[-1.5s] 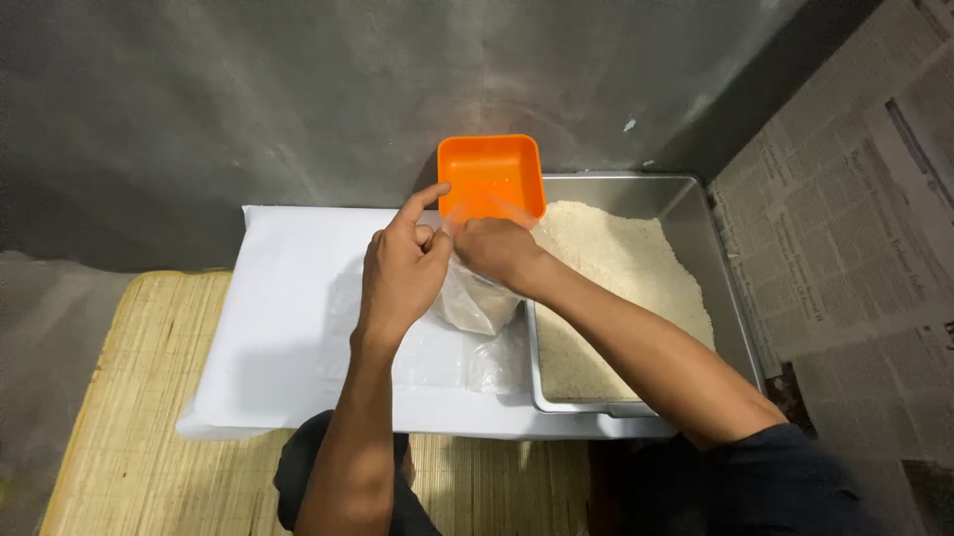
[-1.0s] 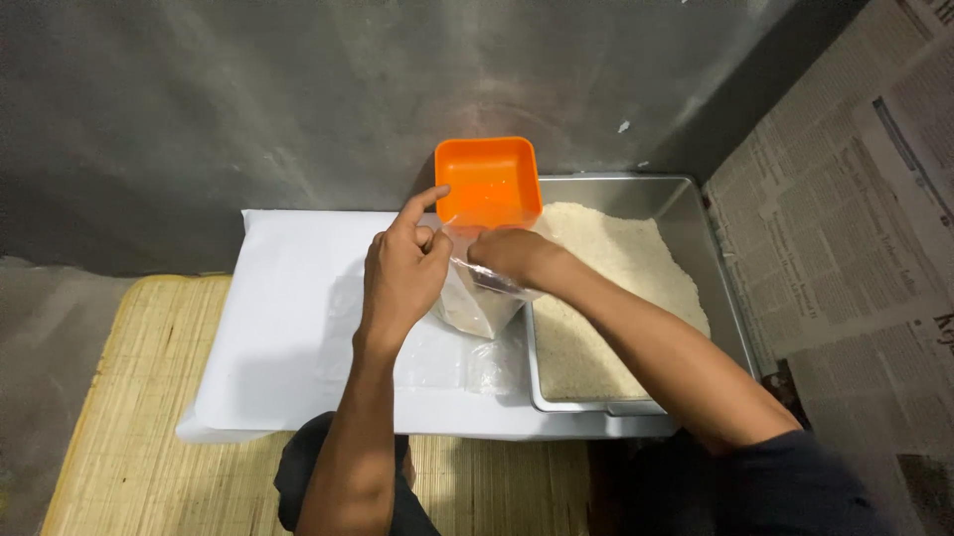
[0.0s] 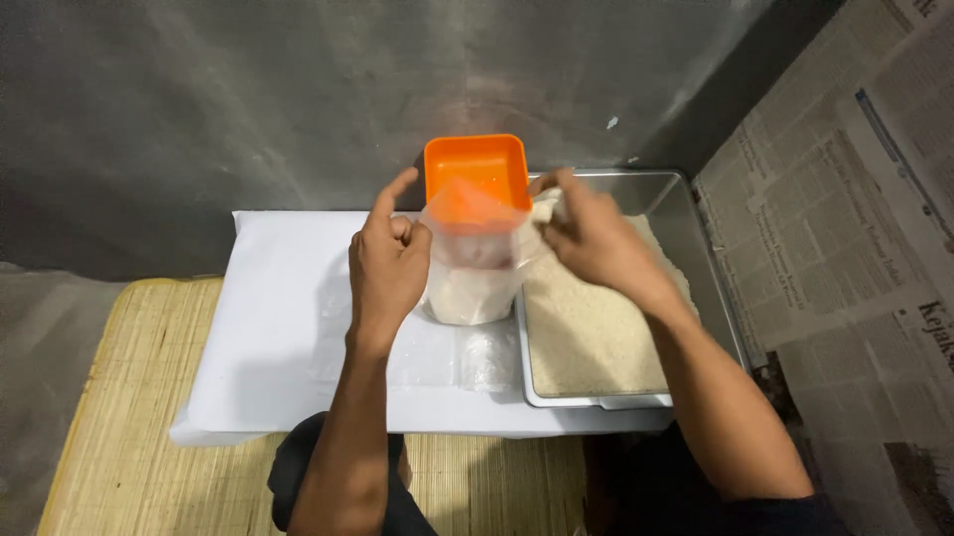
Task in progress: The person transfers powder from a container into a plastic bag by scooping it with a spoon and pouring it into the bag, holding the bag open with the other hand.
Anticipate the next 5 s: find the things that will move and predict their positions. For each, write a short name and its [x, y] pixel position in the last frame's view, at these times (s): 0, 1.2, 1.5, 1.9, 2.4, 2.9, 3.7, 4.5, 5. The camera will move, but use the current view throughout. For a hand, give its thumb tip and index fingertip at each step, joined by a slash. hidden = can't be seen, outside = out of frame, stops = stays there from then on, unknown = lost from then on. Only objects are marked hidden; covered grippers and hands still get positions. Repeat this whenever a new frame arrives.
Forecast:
white plastic measuring spoon: [546, 205] [629, 228] [659, 225] [628, 234] [631, 233] [625, 210] [526, 255] [611, 232] [596, 233]
clear plastic bag containing powder: [474, 259] [480, 280] [480, 280] [480, 280] [480, 280] [480, 280] [487, 299] stops
left hand: [412, 234]/[410, 178] [458, 274]/[472, 291] [594, 406]/[609, 383] [549, 376]/[548, 324] [558, 394]/[564, 355] [513, 330]/[486, 266] [498, 298]/[486, 295] [539, 392]/[540, 341] [531, 395]/[530, 343]
right hand: [548, 239]/[538, 194] [640, 237]/[637, 240] [678, 208]/[661, 227] [637, 238]/[628, 237] [671, 220]/[657, 223] [682, 199]/[657, 200] [568, 287]/[552, 269] [641, 213]/[626, 219] [619, 229]/[610, 230]

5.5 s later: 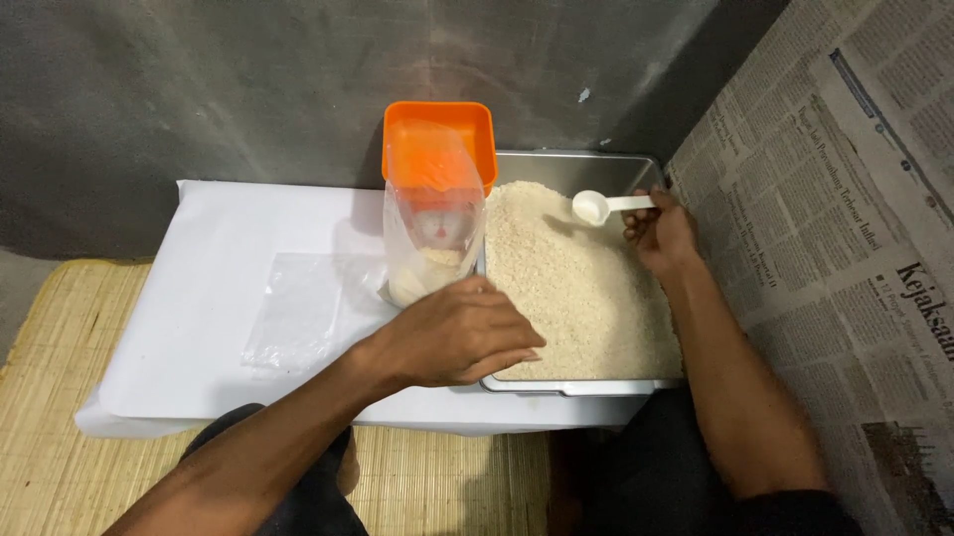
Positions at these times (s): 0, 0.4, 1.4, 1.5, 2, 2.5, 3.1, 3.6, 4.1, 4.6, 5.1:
white plastic measuring spoon: [614, 204] [605, 175] [612, 181] [604, 207] [608, 197] [575, 205] [611, 212] [608, 187] [505, 176] [599, 145] [572, 203]
left hand: [532, 358]/[532, 346] [463, 269]/[441, 235] [491, 312]/[481, 292] [514, 359]/[506, 335] [505, 360]/[502, 299] [501, 369]/[499, 308] [499, 372]/[512, 312] [475, 293]/[481, 278] [440, 255]/[419, 252] [474, 288]/[459, 267] [517, 384]/[526, 327]
right hand: [657, 189]/[638, 194] [666, 156]/[638, 162] [640, 173]/[624, 173] [628, 194]/[614, 211] [646, 179]/[628, 187] [595, 199]/[587, 196] [652, 190]/[634, 196] [666, 163]/[641, 174] [566, 205]/[546, 174] [652, 158]/[627, 143] [604, 191]/[590, 197]

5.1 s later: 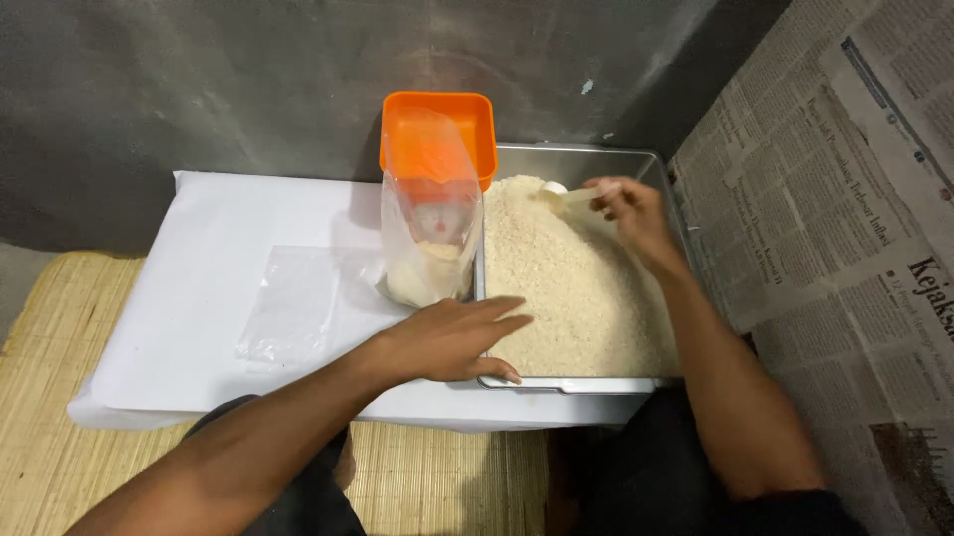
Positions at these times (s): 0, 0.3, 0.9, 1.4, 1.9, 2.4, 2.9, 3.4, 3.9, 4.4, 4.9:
white plastic measuring spoon: [574, 195] [605, 199] [592, 197] [576, 202] [621, 207] [600, 189] [500, 174] [603, 159] [590, 198] [571, 206] [602, 198]
left hand: [515, 378]/[526, 320] [505, 363]/[506, 300] [507, 364]/[505, 303] [509, 364]/[506, 304] [510, 366]/[517, 309] [507, 312]/[500, 278] [446, 254]/[430, 248] [507, 321]/[482, 305] [514, 375]/[521, 311] [508, 367]/[507, 304] [506, 373]/[509, 309]
right hand: [606, 183]/[592, 190] [621, 190]/[620, 214] [629, 173]/[615, 177] [599, 192]/[593, 197] [659, 180]/[640, 188] [659, 157]/[630, 174] [565, 200]/[539, 179] [635, 162]/[620, 152] [628, 177]/[611, 181] [585, 214]/[575, 206] [658, 172]/[633, 179]

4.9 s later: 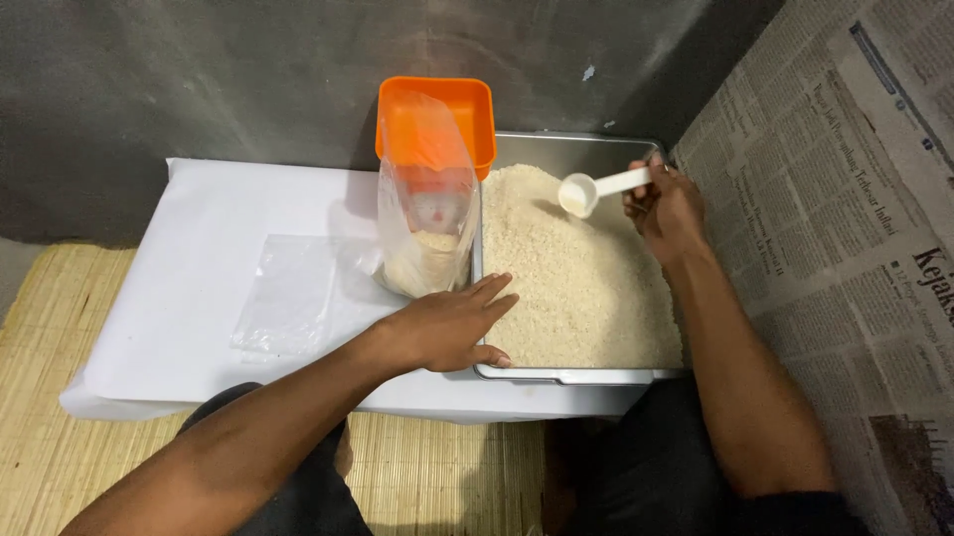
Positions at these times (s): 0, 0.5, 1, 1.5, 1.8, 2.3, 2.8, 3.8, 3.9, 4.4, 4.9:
white plastic measuring spoon: [604, 186] [612, 202] [589, 140] [484, 167] [478, 199] [590, 147] [632, 186] [616, 198] [613, 204] [604, 184] [601, 193]
clear plastic bag containing powder: [428, 203] [428, 203] [428, 203] [435, 212] [440, 219] [444, 223] [444, 223] [444, 223] [444, 223] [444, 223] [466, 223]
left hand: [506, 362]/[509, 298] [534, 341]/[535, 321] [430, 229]/[417, 191] [436, 243]/[399, 222] [443, 252]/[406, 224] [477, 270]/[451, 241] [544, 367]/[547, 327] [493, 349]/[510, 300] [490, 350]/[507, 300] [511, 321]/[524, 312] [482, 224]/[465, 198]
right hand: [660, 160]/[635, 167] [653, 169]/[634, 183] [669, 121]/[630, 128] [545, 189]/[526, 158] [512, 220]/[493, 201] [646, 141]/[619, 138] [653, 173]/[640, 189] [635, 188]/[624, 206] [622, 199]/[618, 211] [631, 167]/[616, 189] [653, 169]/[632, 178]

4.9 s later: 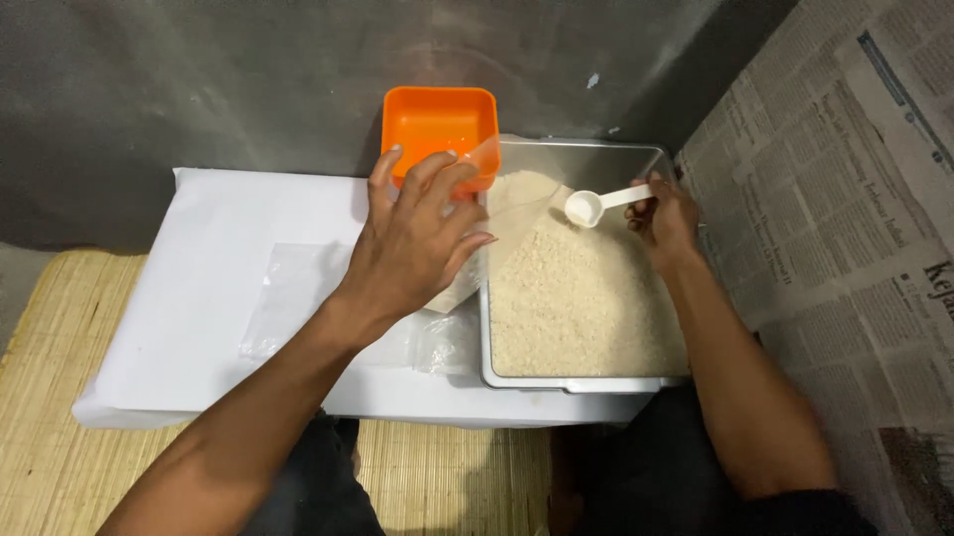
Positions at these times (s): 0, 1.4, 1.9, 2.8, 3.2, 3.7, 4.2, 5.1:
white plastic measuring spoon: [608, 201] [594, 213] [563, 171] [594, 206] [622, 190] [610, 195] [629, 197] [524, 168]
clear plastic bag containing powder: [474, 234] [448, 246] [441, 235] [441, 220] [441, 220] [441, 220] [441, 220] [461, 222]
left hand: [491, 237]/[474, 212] [448, 194]/[404, 129] [369, 184]/[369, 111] [530, 372]/[554, 333] [535, 362]/[546, 303] [522, 361]/[531, 301] [539, 345]/[535, 323] [472, 240]/[459, 234]
right hand: [660, 177]/[639, 186] [574, 161]/[573, 167] [532, 164]/[533, 144] [598, 201]/[604, 216] [629, 199]/[623, 195] [648, 174]/[624, 183] [671, 174]/[656, 184] [597, 198]/[570, 176]

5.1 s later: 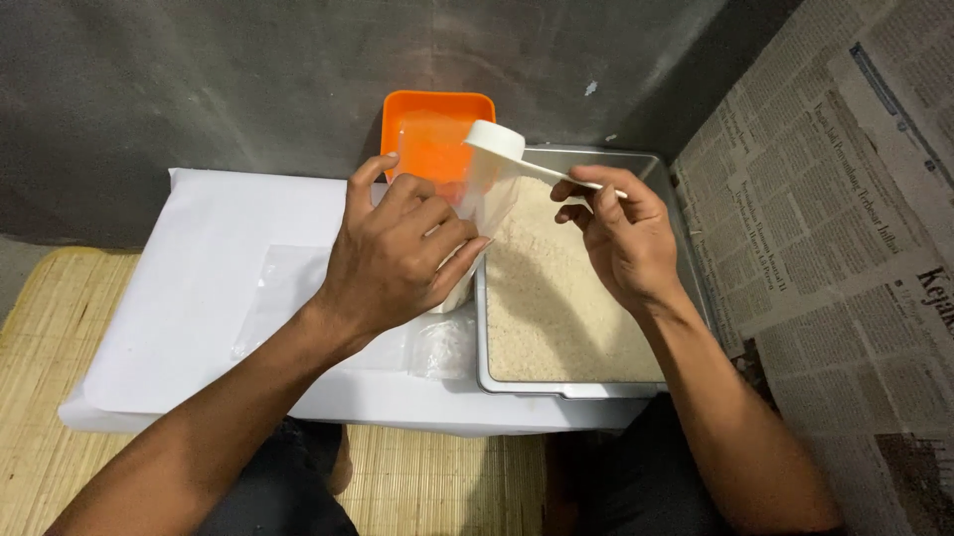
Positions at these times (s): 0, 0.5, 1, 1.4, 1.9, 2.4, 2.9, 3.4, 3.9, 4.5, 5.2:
white plastic measuring spoon: [534, 167] [623, 161] [617, 190] [599, 209] [616, 203] [621, 207] [633, 161] [532, 173] [610, 185] [620, 199] [610, 203]
clear plastic bag containing powder: [470, 219] [455, 216] [455, 216] [455, 216] [455, 216] [455, 216] [455, 216] [470, 217] [443, 215] stops
left hand: [480, 237]/[466, 231] [523, 322]/[523, 320] [508, 363]/[513, 297] [501, 366]/[507, 304] [499, 364]/[504, 305] [495, 370]/[508, 310] [497, 268]/[475, 202] [478, 238]/[472, 235] [541, 366]/[540, 345] [494, 358]/[504, 299] [493, 357]/[501, 304]
right hand: [605, 198]/[578, 176] [655, 157]/[634, 157] [660, 169]/[636, 179] [612, 220]/[605, 224] [670, 177]/[643, 184] [671, 184]/[648, 191] [706, 149]/[672, 146] [601, 198]/[574, 181] [624, 189]/[619, 190] [640, 185]/[624, 198] [661, 169]/[634, 182]

